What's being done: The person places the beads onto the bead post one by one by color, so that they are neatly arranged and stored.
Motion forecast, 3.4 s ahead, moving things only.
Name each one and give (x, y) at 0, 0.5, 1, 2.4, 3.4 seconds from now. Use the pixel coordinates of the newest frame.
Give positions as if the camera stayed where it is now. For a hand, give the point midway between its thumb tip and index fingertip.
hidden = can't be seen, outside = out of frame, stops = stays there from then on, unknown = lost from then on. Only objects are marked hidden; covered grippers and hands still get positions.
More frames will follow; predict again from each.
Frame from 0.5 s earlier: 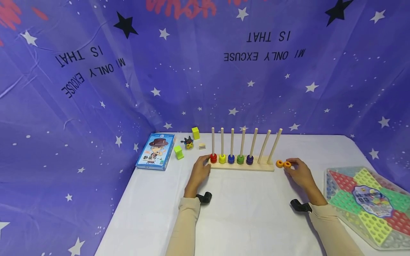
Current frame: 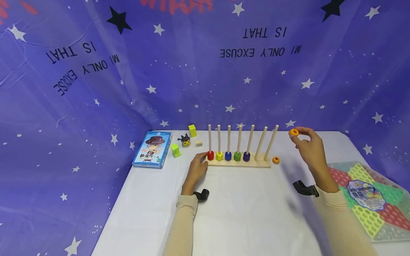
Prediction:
orange ring bead: (293, 133) (271, 124) (263, 135) (255, 159) (255, 159)
orange ring bead: (276, 160) (276, 160) (276, 160) (286, 146) (266, 127)
right hand: (293, 133) (271, 124) (267, 126) (285, 145) (265, 127)

